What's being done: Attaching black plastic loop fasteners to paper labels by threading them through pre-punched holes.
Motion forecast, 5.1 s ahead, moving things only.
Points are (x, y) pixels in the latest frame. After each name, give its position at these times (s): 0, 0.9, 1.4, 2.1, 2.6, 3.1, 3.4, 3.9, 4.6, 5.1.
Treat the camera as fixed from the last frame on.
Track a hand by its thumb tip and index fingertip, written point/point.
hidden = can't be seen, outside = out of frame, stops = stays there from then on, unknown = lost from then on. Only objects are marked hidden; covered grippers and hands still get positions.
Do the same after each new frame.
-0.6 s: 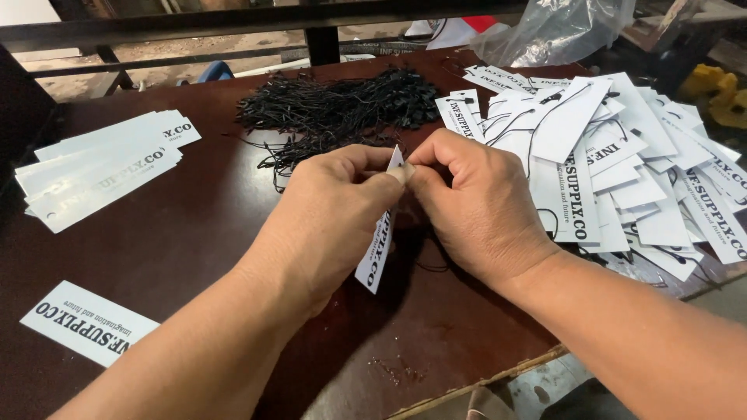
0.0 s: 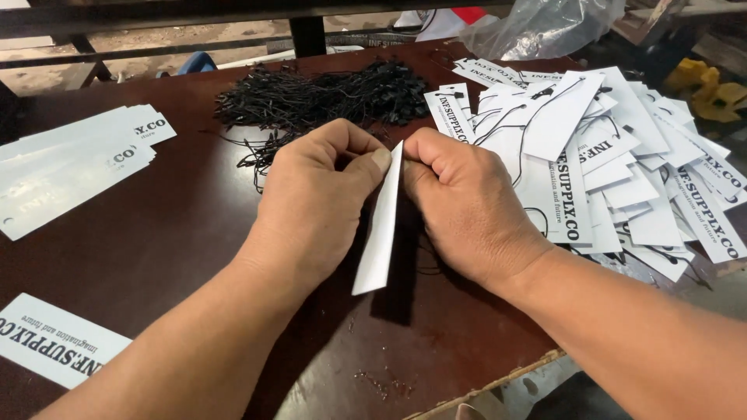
white paper label with black loop: (381, 219) (406, 186) (396, 185) (438, 118) (587, 84) (567, 136) stops
black plastic loop fastener: hidden hidden hidden hidden hidden (345, 164) (331, 162) (330, 160) (354, 161) (379, 139)
left hand: (382, 157)/(386, 172) (256, 114)/(252, 118) (331, 173)/(316, 197) (316, 131)/(298, 173) (273, 135)/(289, 146) (288, 155)/(305, 146) (295, 161)/(310, 156) (293, 163)/(312, 160) (334, 167)/(362, 96) (330, 149)/(340, 148)
right hand: (403, 163)/(405, 188) (423, 151)/(418, 123) (420, 158)/(406, 160) (444, 146)/(446, 75) (582, 100)/(600, 63) (369, 167)/(351, 168) (349, 165)/(356, 170) (346, 148)/(371, 165) (373, 153)/(372, 155) (425, 147)/(412, 138)

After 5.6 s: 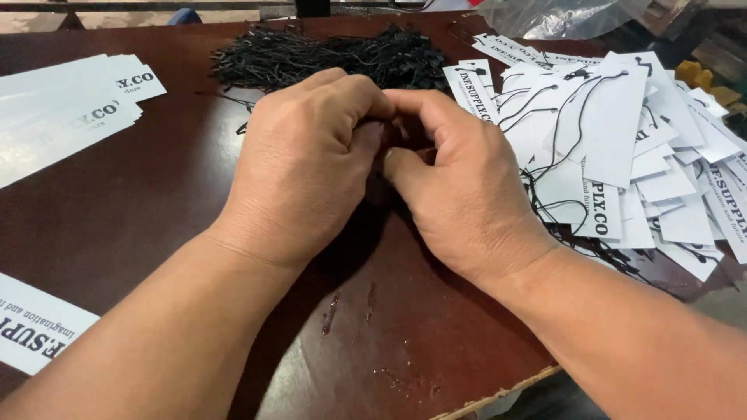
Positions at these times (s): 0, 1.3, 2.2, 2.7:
left hand: (370, 126)/(376, 132) (276, 28)/(288, 42) (386, 109)/(393, 80) (385, 108)/(383, 152)
right hand: (399, 158)/(367, 110) (463, 104)/(439, 115) (384, 155)/(385, 164) (383, 132)/(402, 161)

